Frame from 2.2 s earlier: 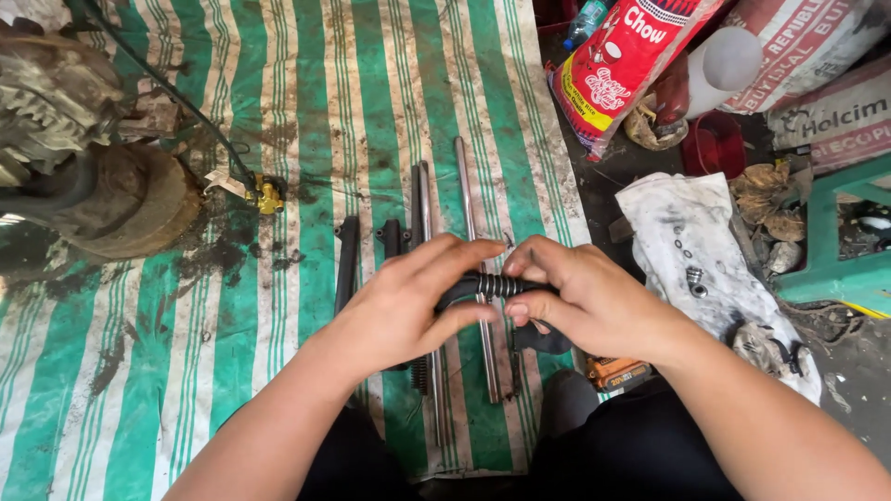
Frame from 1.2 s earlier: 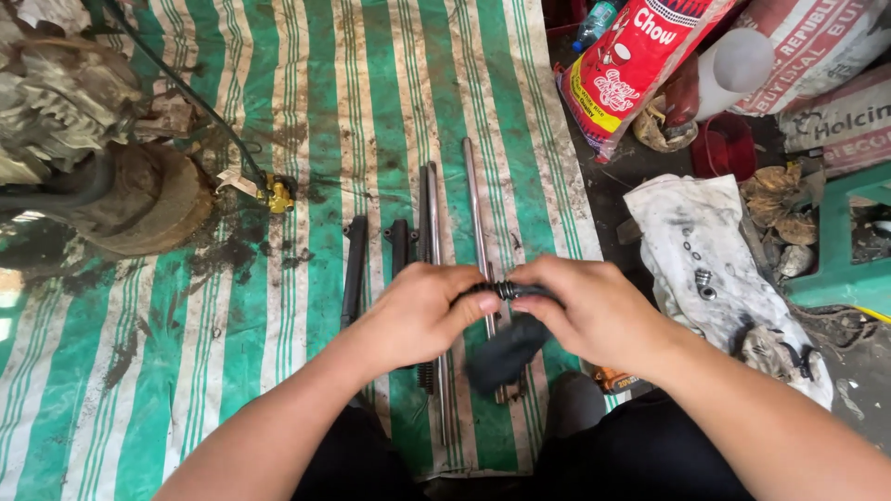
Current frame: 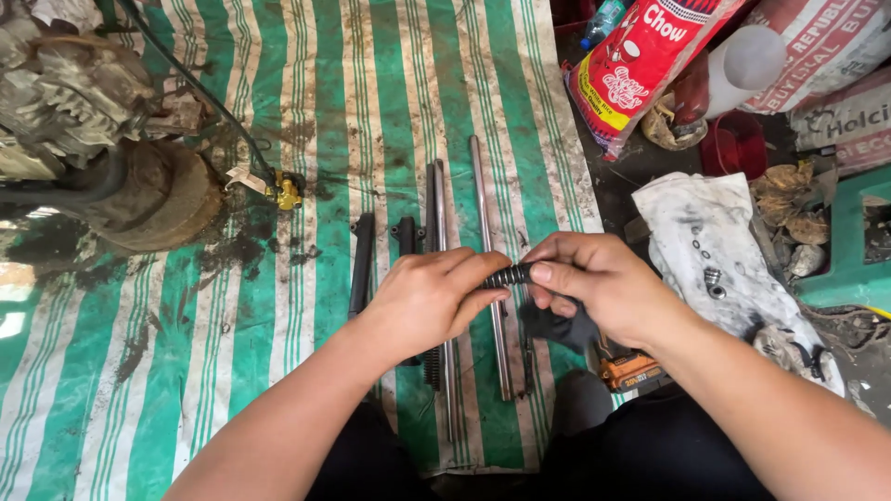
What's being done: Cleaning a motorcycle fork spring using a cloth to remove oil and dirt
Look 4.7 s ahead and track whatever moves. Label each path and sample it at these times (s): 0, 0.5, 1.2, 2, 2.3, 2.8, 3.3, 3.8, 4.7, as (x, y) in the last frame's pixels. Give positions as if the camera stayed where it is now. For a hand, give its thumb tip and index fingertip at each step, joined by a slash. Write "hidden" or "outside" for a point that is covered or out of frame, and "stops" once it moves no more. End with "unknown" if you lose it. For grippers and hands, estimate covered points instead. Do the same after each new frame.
short metal coil spring: (507, 276) (502, 277) (502, 274) (503, 270) (502, 273) (485, 272) (467, 252) (480, 265) (481, 247)
black cloth: (560, 320) (554, 312) (558, 285) (545, 337) (536, 355) (559, 266) (638, 247) (602, 259) (562, 267)
left hand: (506, 292)/(505, 258) (512, 299)/(507, 255) (522, 302)/(516, 234) (508, 287)/(504, 253) (506, 284)/(500, 268) (471, 249)/(469, 300) (464, 266)/(480, 241) (486, 287)/(487, 253) (495, 263)/(489, 240)
right hand: (535, 273)/(526, 271) (548, 269)/(532, 262) (555, 267)/(541, 263) (529, 269)/(516, 282) (530, 269)/(530, 289) (580, 253)/(574, 239) (658, 183)/(654, 189) (653, 178)/(636, 196) (603, 228)/(561, 201)

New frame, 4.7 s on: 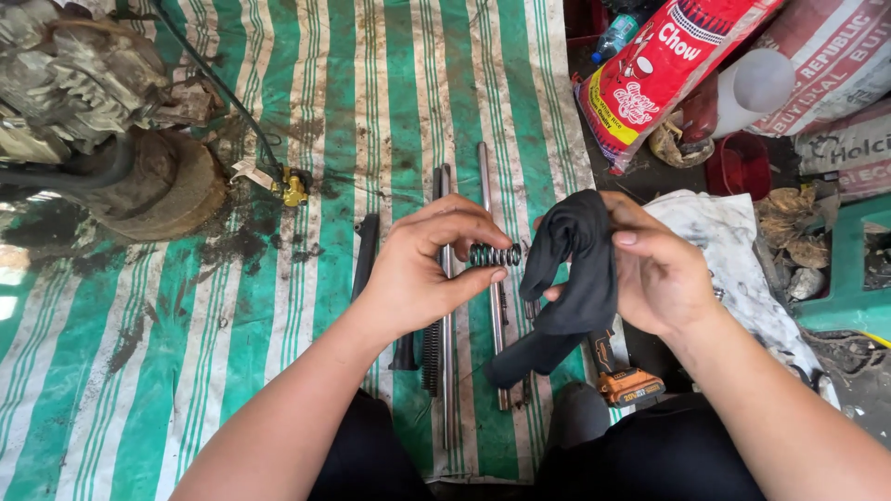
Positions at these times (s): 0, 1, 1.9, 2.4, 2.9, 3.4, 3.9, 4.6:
short metal coil spring: (494, 255) (556, 249) (630, 174) (599, 165) (564, 180) (581, 181) (557, 209) hidden
black cloth: (574, 278) (552, 314) (598, 239) (561, 214) (536, 240) (552, 244) (503, 224) (520, 237)
left hand: (508, 271)/(503, 249) (554, 291)/(540, 257) (548, 278)/(542, 249) (509, 233)/(513, 221) (459, 247)/(458, 244) (493, 293)/(491, 285) (486, 232)/(484, 225) (491, 239)/(494, 235)
right hand: (618, 242)/(575, 212) (571, 213)/(565, 227) (641, 177)/(652, 166) (596, 177)/(627, 162) (555, 198)/(597, 165) (575, 197)/(612, 149) (568, 212)/(579, 182) (524, 242)/(540, 246)

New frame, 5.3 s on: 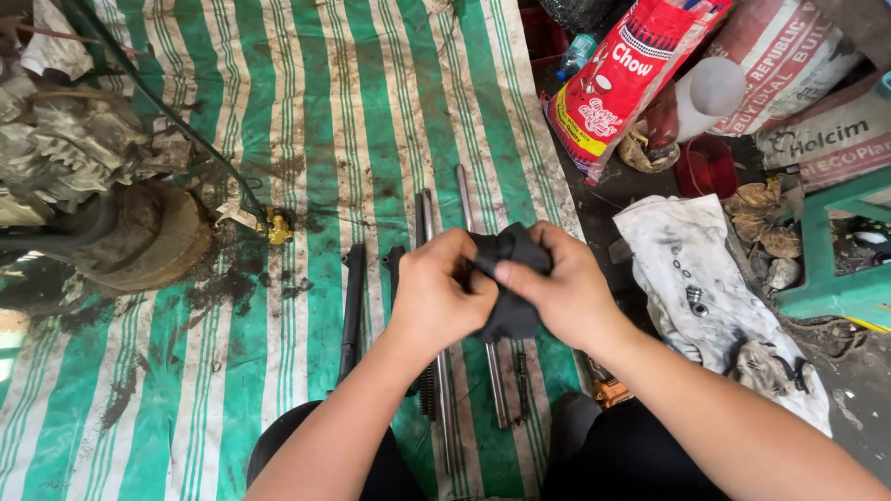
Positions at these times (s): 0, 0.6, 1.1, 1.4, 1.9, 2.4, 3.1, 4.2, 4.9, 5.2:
black cloth: (508, 278) (500, 265) (514, 284) (502, 266) (515, 282) (511, 292) (520, 261) (529, 294) (530, 267) (491, 173)
left hand: (473, 274)/(477, 264) (473, 277)/(477, 264) (473, 275)/(484, 259) (472, 275)/(478, 262) (480, 273)/(488, 258) (480, 276)/(486, 256) (464, 250)/(470, 232) (448, 274)/(447, 263) (464, 493)/(464, 487) unknown
right hand: (495, 265)/(511, 256) (499, 279)/(519, 274) (498, 271)/(517, 258) (497, 272)/(515, 261) (500, 265)/(517, 252) (498, 263)/(508, 253) (556, 243)/(548, 208) (547, 245)/(552, 226) (544, 213)/(565, 195) (504, 142)/(508, 112)

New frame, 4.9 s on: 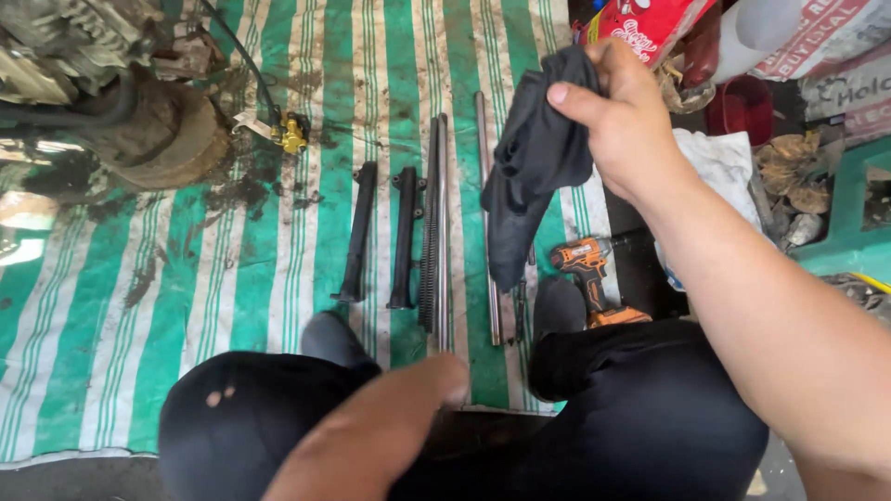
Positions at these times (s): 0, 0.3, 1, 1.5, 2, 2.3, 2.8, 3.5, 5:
short metal coil spring: hidden hidden hidden hidden hidden (451, 21) (460, 23) (473, 26) (449, 29)
black cloth: (536, 153) (507, 59) (483, 111) (486, 90) (457, 60) (473, 30) (464, 74) (455, 59) (480, 54)
right hand: (556, 94)/(580, 74) (523, 24)/outside (487, 78)/(499, 63) (491, 78)/(501, 43) (469, 44)/(473, 40) (502, 4)/outside (473, 46)/(475, 52) (491, 27)/(493, 17) (523, 31)/(518, 14)

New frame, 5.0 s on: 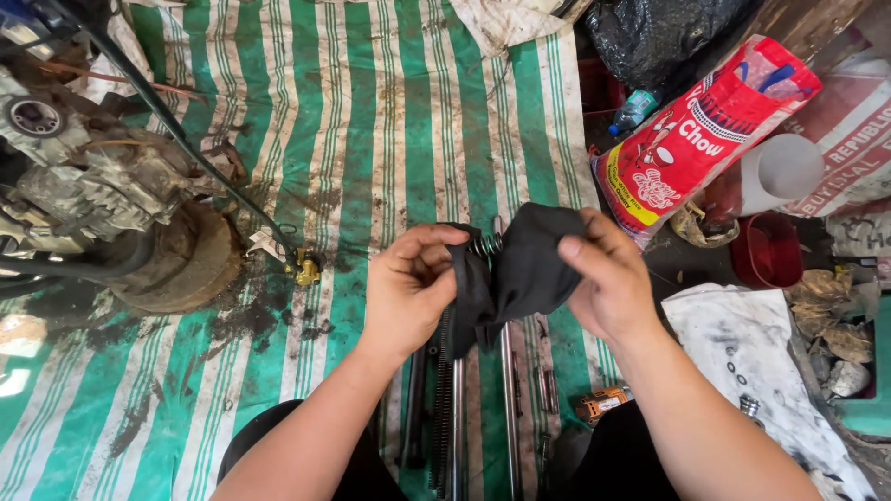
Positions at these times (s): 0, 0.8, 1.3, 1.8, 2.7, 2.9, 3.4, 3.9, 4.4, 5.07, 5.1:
short metal coil spring: (486, 245) (499, 261) (502, 259) (503, 256) (487, 247) (495, 253) (509, 261) (501, 259) (502, 250) (503, 239) (497, 247)
black cloth: (518, 273) (488, 300) (491, 300) (517, 274) (528, 276) (504, 290) (517, 307) (529, 278) (493, 315) (504, 289) (501, 293)
left hand: (471, 264)/(464, 237) (472, 268)/(492, 247) (485, 275)/(499, 255) (483, 276)/(487, 248) (470, 250)/(486, 235) (477, 257)/(486, 239) (485, 277)/(499, 256) (482, 274)/(489, 250) (479, 276)/(499, 256) (494, 268)/(492, 224) (493, 267)/(492, 229)
right hand: (562, 251)/(557, 231) (504, 272)/(512, 260) (515, 255)/(512, 239) (548, 279)/(538, 227) (567, 290)/(556, 230) (520, 298)/(539, 274) (533, 276)/(521, 261) (539, 286)/(545, 236) (510, 274)/(516, 266) (525, 252)/(529, 241) (521, 254)/(523, 247)

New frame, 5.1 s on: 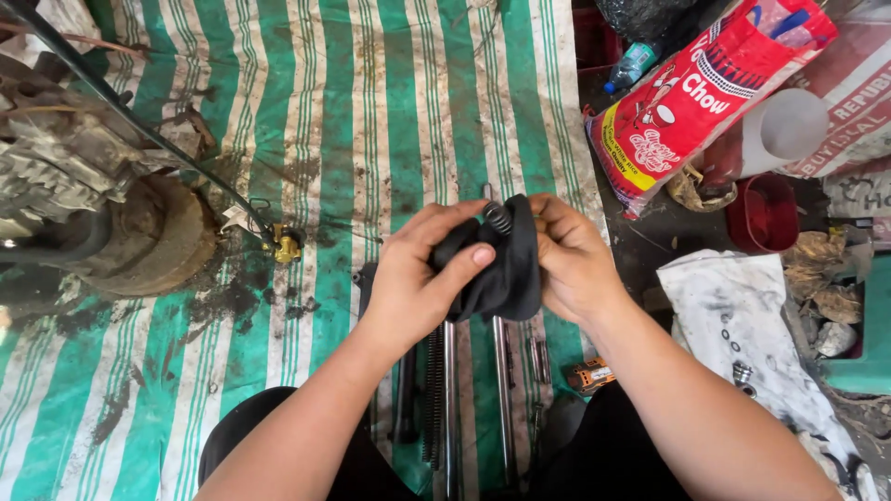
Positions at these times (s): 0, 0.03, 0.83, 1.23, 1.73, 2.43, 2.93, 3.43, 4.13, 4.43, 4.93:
short metal coil spring: (498, 218) (491, 227) (483, 239) (737, 210) (752, 317) (736, 310) (736, 310) (715, 257) (707, 242) stops
black cloth: (498, 271) (495, 275) (463, 295) (475, 303) (465, 309) (468, 305) (481, 309) (478, 308) (447, 305) (431, 335) (405, 331)
board covered with stained white cloth: (749, 365) (749, 365) (749, 365) (749, 365) (749, 365) (749, 365) (738, 381) (726, 323) (728, 305) stops
orange cordless impact driver: (589, 376) (589, 376) (589, 376) (589, 376) (589, 376) (589, 376) (589, 376) (589, 376) (589, 376) (606, 393) (592, 371)
left hand: (488, 250)/(485, 200) (487, 249)/(486, 205) (471, 236)/(477, 232) (488, 283)/(485, 250) (454, 293)/(459, 268) (451, 284)/(456, 264) (474, 284)/(480, 267) (466, 283)/(473, 267) (433, 303)/(441, 270) (410, 333)/(420, 299) (381, 344)/(389, 306)
right hand: (521, 229)/(525, 217) (517, 231)/(519, 223) (490, 265)/(498, 227) (708, 237)/(718, 202) (739, 318)/(741, 316) (842, 386)/(855, 372) outside (723, 469)/(751, 446) (735, 440)/(736, 430) (596, 416)/(627, 408) (582, 396)/(604, 380)

